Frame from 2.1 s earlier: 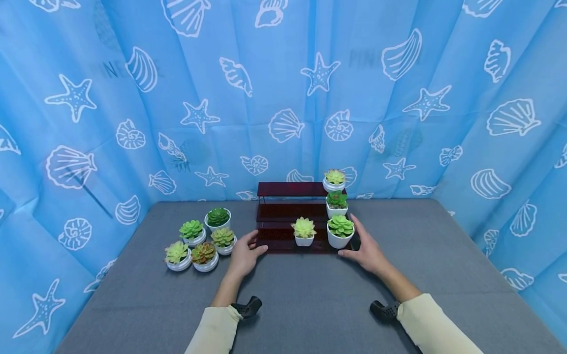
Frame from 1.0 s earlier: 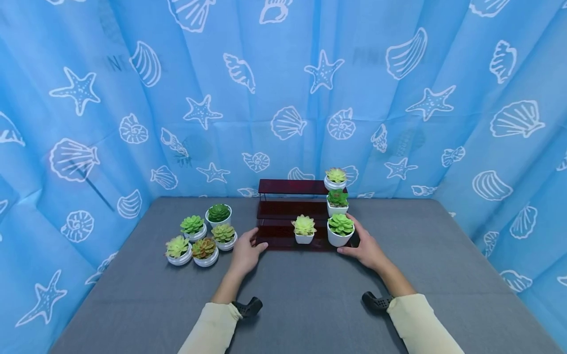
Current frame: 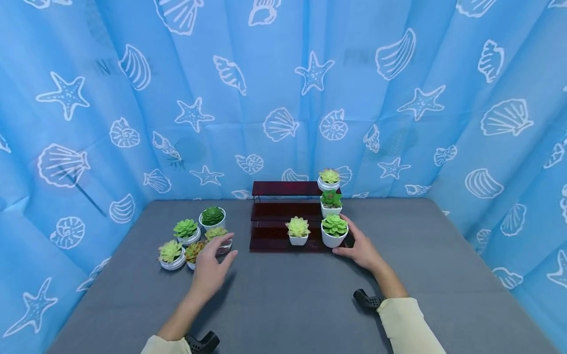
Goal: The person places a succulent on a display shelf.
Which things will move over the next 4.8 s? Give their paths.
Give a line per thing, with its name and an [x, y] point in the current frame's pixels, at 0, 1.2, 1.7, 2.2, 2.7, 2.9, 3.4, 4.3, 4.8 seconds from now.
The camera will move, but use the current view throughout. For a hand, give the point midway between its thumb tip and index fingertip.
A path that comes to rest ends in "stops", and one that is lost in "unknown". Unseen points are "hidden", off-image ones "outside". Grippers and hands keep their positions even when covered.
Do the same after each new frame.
pale yellow-green succulent in round white pot: [172, 256] [172, 256] [173, 255] [171, 256] [161, 251] [159, 245] [176, 233] [228, 241] [252, 241]
left hand: [242, 243] [170, 244] [175, 254] [173, 257] [162, 252] [162, 246] [181, 234] [232, 243] [256, 242]

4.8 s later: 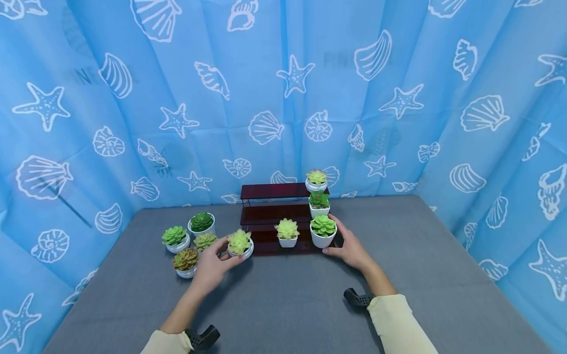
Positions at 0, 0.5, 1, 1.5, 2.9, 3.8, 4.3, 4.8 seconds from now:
pale yellow-green succulent in round white pot: [241, 245] [252, 238] [254, 235] stops
left hand: [245, 246] [255, 239] [256, 235] [259, 235] [202, 249] [185, 259] [189, 263] [189, 265]

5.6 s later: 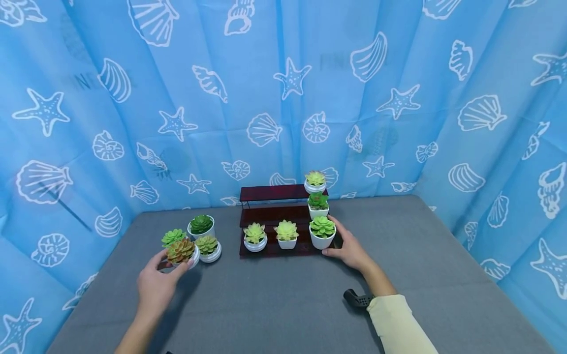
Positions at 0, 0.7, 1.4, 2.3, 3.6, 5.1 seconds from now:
reddish-brown succulent in round white pot: [183, 254] [215, 222] [236, 215] [252, 209] [282, 207] [282, 207]
left hand: [186, 254] [219, 220] [241, 213] [253, 210] [279, 213] [238, 259]

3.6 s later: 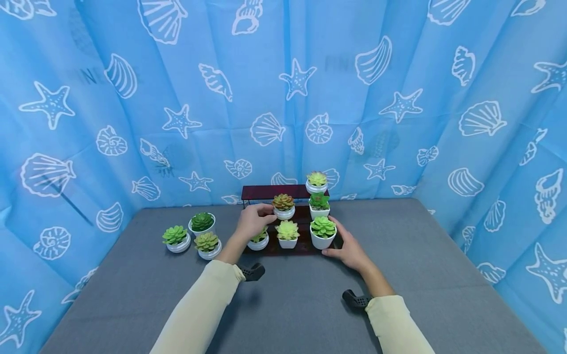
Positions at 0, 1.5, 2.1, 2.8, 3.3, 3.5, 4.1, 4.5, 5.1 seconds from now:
olive-green succulent in round white pot: [208, 246] [208, 246] [208, 246] [207, 246] [210, 244] [212, 242] [226, 223] [236, 212] [249, 208]
left hand: [281, 212] [239, 257] [213, 262] [211, 248] [215, 245] [216, 243] [229, 224] [239, 213] [251, 211]

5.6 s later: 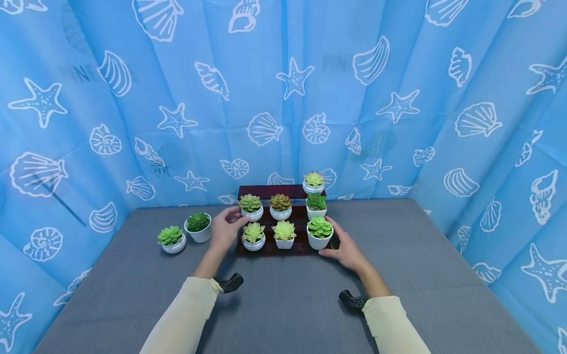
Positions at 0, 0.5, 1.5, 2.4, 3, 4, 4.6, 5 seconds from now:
bright green succulent in round white pot: [171, 239] [171, 239] [171, 239] [171, 239] [171, 239] [171, 239] [164, 229] [168, 215]
left hand: [249, 212] [238, 216] [201, 226] [175, 229] [170, 233] [176, 240] [171, 230] [175, 216]

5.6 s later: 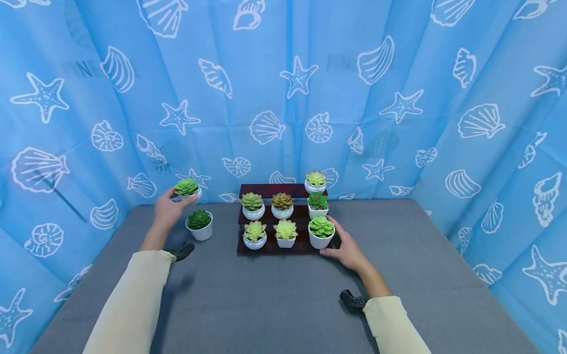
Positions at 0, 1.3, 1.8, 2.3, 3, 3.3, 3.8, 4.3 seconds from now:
bright green succulent in round white pot: [187, 191] [242, 181] [249, 180] [262, 180] [275, 181] stops
left hand: [194, 191] [245, 181] [250, 182] [261, 182] [273, 188] [276, 188] [274, 188] [257, 194]

